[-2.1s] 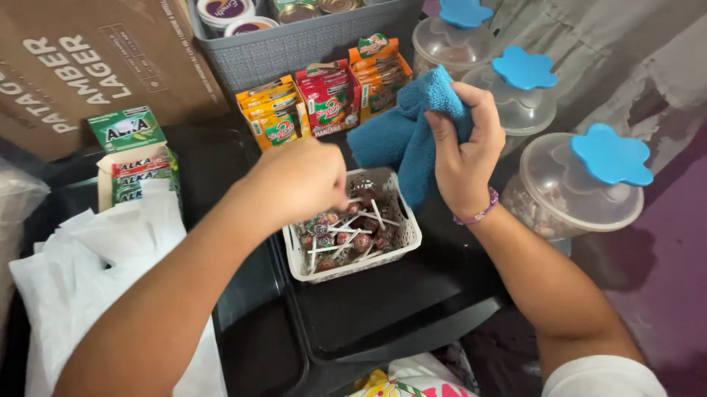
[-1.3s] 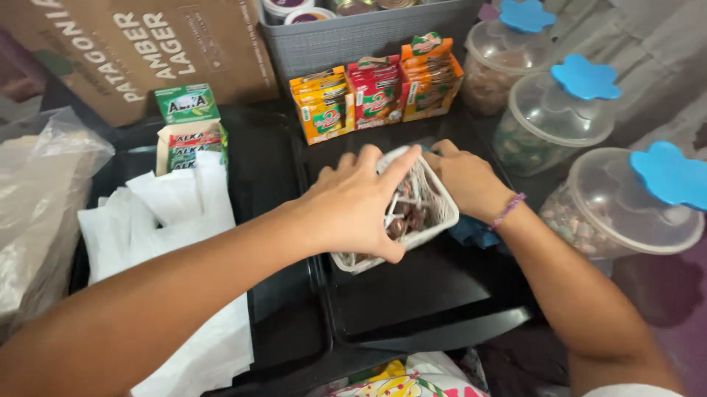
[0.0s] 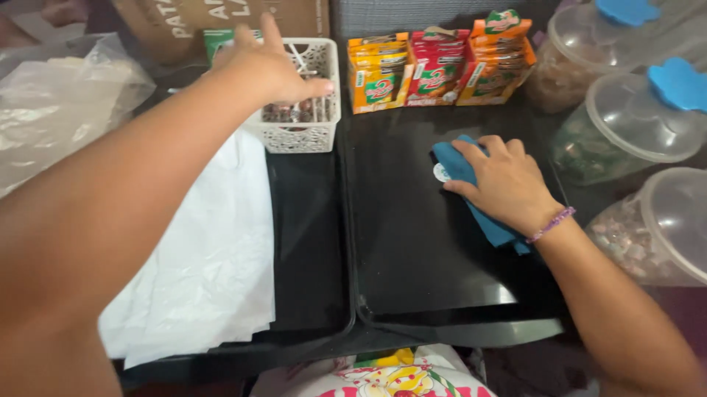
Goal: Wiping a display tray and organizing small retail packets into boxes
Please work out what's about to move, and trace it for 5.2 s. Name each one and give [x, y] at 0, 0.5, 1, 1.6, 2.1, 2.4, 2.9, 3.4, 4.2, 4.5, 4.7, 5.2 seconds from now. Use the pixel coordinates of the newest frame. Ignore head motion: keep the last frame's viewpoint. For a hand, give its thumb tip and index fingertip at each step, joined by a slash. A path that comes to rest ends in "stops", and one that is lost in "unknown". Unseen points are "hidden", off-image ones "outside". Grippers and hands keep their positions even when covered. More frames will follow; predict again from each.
stack of white plastic bags: [210, 254] [187, 249] [151, 266] [166, 266] [168, 283] [174, 249] [174, 243] stops
green ALKA display box: [219, 46] [219, 46] [219, 46] [188, 111] [73, 131] [315, 206] [447, 193] [450, 158] [461, 115] [491, 108] [486, 99] [522, 106]
left hand: [334, 86]/[261, 14] [234, 223]/[197, 178] [152, 222]/[167, 193] [170, 223]/[162, 192] [174, 219]/[177, 212] [162, 226]/[186, 202] [411, 164]/[381, 121] [421, 138]/[413, 152] [397, 281]/[407, 230] [435, 223]/[438, 214] [491, 184]/[486, 152] [389, 162]/[382, 164]
right hand: [447, 187]/[456, 143] [403, 223]/[404, 160] [323, 244]/[306, 212] [222, 155]/[216, 157] [184, 198]/[122, 152] [374, 300]/[337, 261] [460, 283]/[431, 261] [464, 147]/[424, 152] [471, 123]/[470, 88] [554, 105]/[469, 95] [534, 113]/[486, 100] [564, 107]/[498, 93]

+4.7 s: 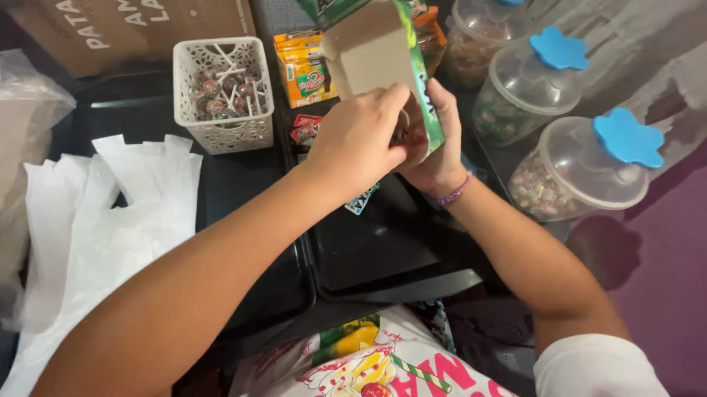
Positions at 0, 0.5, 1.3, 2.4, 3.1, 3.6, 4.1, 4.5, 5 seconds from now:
blue cloth: [421, 169] [421, 169] [427, 152] [440, 119] [384, 162] [350, 189] [362, 211] [387, 204] [382, 131]
green ALKA display box: [384, 72] [418, 74] [327, 126] [410, 38] [387, 142] [323, 113] [306, 105] [342, 144] [283, 107]
left hand: [408, 150]/[397, 121] [323, 147]/[317, 150] [339, 152]/[324, 103] [423, 74]/[441, 80] [428, 195]/[328, 117] [277, 102]/[328, 125] [281, 107]/[293, 80] [345, 148]/[335, 93] [303, 118]/[269, 80]
right hand: [431, 81]/[390, 75] [451, 73]/[401, 68] [418, 135]/[410, 104] [433, 33]/[436, 35] [372, 122]/[397, 88] [329, 192]/[314, 172] [324, 187]/[317, 172] [360, 136]/[347, 113] [396, 111]/[388, 80]

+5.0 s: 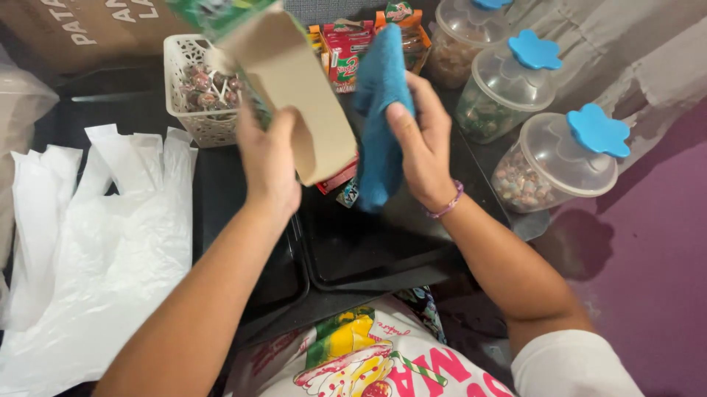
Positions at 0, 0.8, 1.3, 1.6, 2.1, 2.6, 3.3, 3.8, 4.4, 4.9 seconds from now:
blue cloth: [381, 121] [463, 173] [463, 176] [454, 178] [464, 200] [451, 210] [447, 207] [475, 205] [426, 206] [453, 218]
green ALKA display box: [293, 94] [390, 98] [406, 130] [389, 124] stops
red ALKA packet: hidden hidden hidden hidden [340, 149] [340, 149] [337, 149] [341, 148] [365, 169] [357, 157]
left hand: [302, 111]/[269, 74] [390, 137]/[347, 90] [395, 172]/[376, 103] [365, 191]/[380, 151] [334, 168]/[334, 135] [330, 175]/[327, 159] [330, 182]/[329, 165] [328, 172]/[328, 163] [394, 213]/[379, 167] [356, 208]/[373, 158]
right hand: [393, 103]/[385, 74] [437, 146]/[454, 134] [456, 166]/[472, 138] [436, 170]/[452, 131] [490, 172]/[486, 149] [459, 196]/[473, 177] [471, 201]/[493, 207] [470, 210]/[499, 180] [393, 252]/[407, 231] [501, 224]/[494, 197]

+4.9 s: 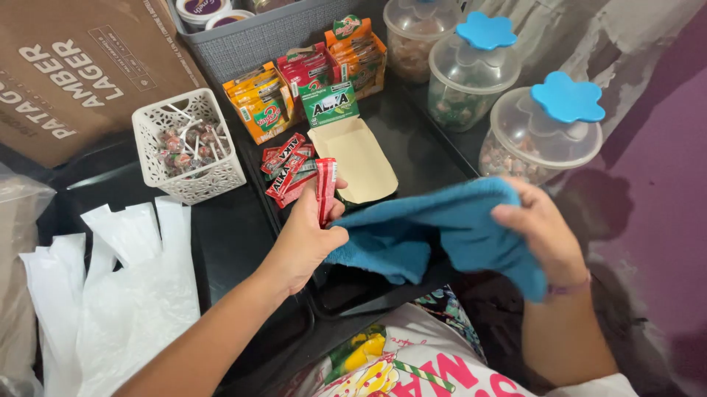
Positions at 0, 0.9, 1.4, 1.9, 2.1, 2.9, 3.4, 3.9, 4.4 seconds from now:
blue cloth: [436, 226] [417, 264] [389, 262] [407, 258] [409, 271] [408, 252] [407, 252] [410, 243] [420, 239]
red ALKA packet: [325, 190] [392, 223] [401, 224] [403, 231] [383, 256] [346, 131] [364, 122] [354, 122] [354, 122]
red ALKA packet: [286, 150] [286, 150] [286, 150] [286, 150] [286, 150] [286, 150] [286, 150] [302, 141] [323, 129]
left hand: [338, 238]/[343, 185] [378, 234]/[381, 190] [388, 260]/[411, 249] [399, 271]/[405, 235] [400, 257]/[394, 241] [336, 155]/[326, 142] [349, 145]/[352, 151] [281, 142]/[291, 138] [316, 132]/[316, 133]
right hand: [487, 221]/[476, 194] [441, 236]/[439, 233] [402, 244]/[391, 243] [412, 252]/[396, 224] [417, 260]/[386, 239] [411, 233]/[425, 247] [408, 241]/[410, 243] [422, 221]/[401, 207] [448, 204]/[434, 195]

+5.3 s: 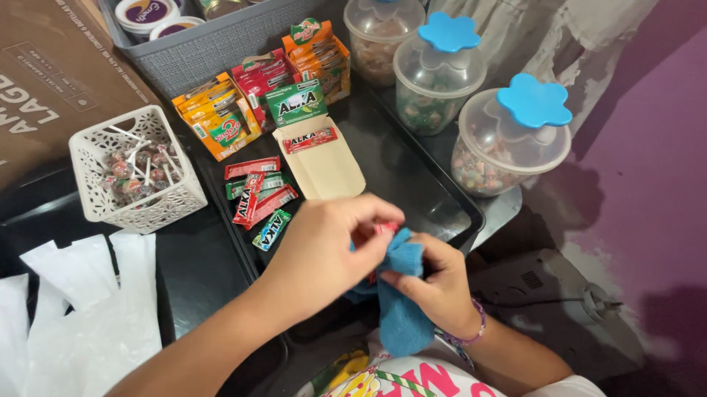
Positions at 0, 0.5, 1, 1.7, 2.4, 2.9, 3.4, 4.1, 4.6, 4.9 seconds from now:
blue cloth: [402, 287] [397, 290] [389, 286] [385, 281] [387, 272] [398, 283] [409, 277] [396, 299] [395, 286] [376, 270]
red ALKA packet: [381, 234] [397, 225] [309, 157] [327, 148] [310, 153] stops
red ALKA packet: [249, 198] [249, 198] [249, 198] [249, 198] [321, 213] [398, 228] [396, 258] [400, 242] [374, 216] [328, 147]
left hand: [388, 233]/[401, 228] [394, 231]/[405, 224] [306, 169]/[307, 143] [297, 155]/[308, 154] [240, 195]/[245, 178] [398, 233]/[398, 242] [389, 279]/[416, 257] [406, 254]/[393, 252] [389, 226]/[393, 221] [320, 163]/[303, 158]
right hand: [383, 274]/[397, 262] [376, 271]/[408, 282] [395, 250]/[385, 266] [388, 258]/[379, 265] [401, 246]/[422, 249] [395, 266]/[397, 263] [418, 250]/[423, 231] [392, 263]/[398, 256] [388, 255]/[387, 270] [381, 264]/[380, 282]

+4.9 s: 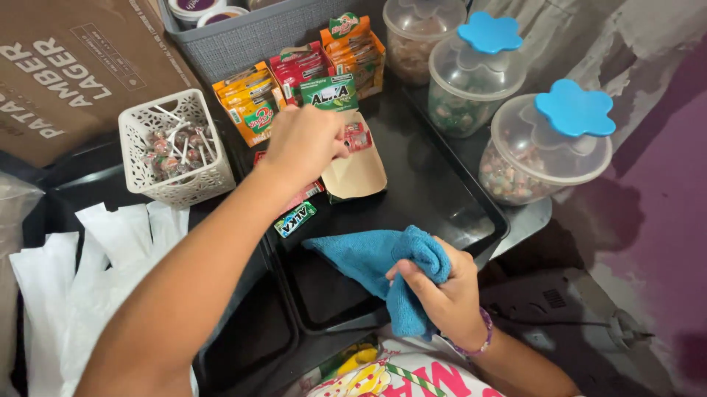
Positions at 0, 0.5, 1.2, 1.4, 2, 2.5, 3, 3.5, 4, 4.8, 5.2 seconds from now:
blue cloth: [392, 265] [389, 261] [402, 256] [406, 256] [411, 278] [405, 283] [394, 274] [394, 274] [380, 271] [402, 265] [405, 296]
red ALKA packet: [356, 140] [357, 155] [339, 158] stops
red ALKA packet: [268, 157] [268, 157] [291, 153] [307, 167] [407, 225] [405, 214] [296, 161] [341, 171] [331, 174] stops
red ALKA packet: [306, 194] [306, 194] [306, 194] [306, 194] [306, 194] [306, 194] [306, 194] [306, 194] [306, 194] [334, 216] [418, 239]
left hand: [346, 156]/[331, 149] [346, 153]/[341, 150] [286, 167]/[288, 154] [339, 188]/[366, 169] [414, 236]/[438, 219] [415, 224]/[419, 205] [324, 136]/[327, 128] [343, 174]/[345, 179] [280, 170]/[286, 168] [334, 196]/[318, 208] [407, 238]/[413, 245]
right hand: [398, 259]/[395, 277] [399, 259]/[399, 270] [420, 235]/[417, 210] [446, 229]/[425, 199] [408, 231]/[392, 232] [420, 250]/[420, 258] [414, 244]/[392, 263] [415, 250]/[394, 260] [408, 243]/[421, 233] [430, 232]/[425, 226] [418, 262]/[428, 279]

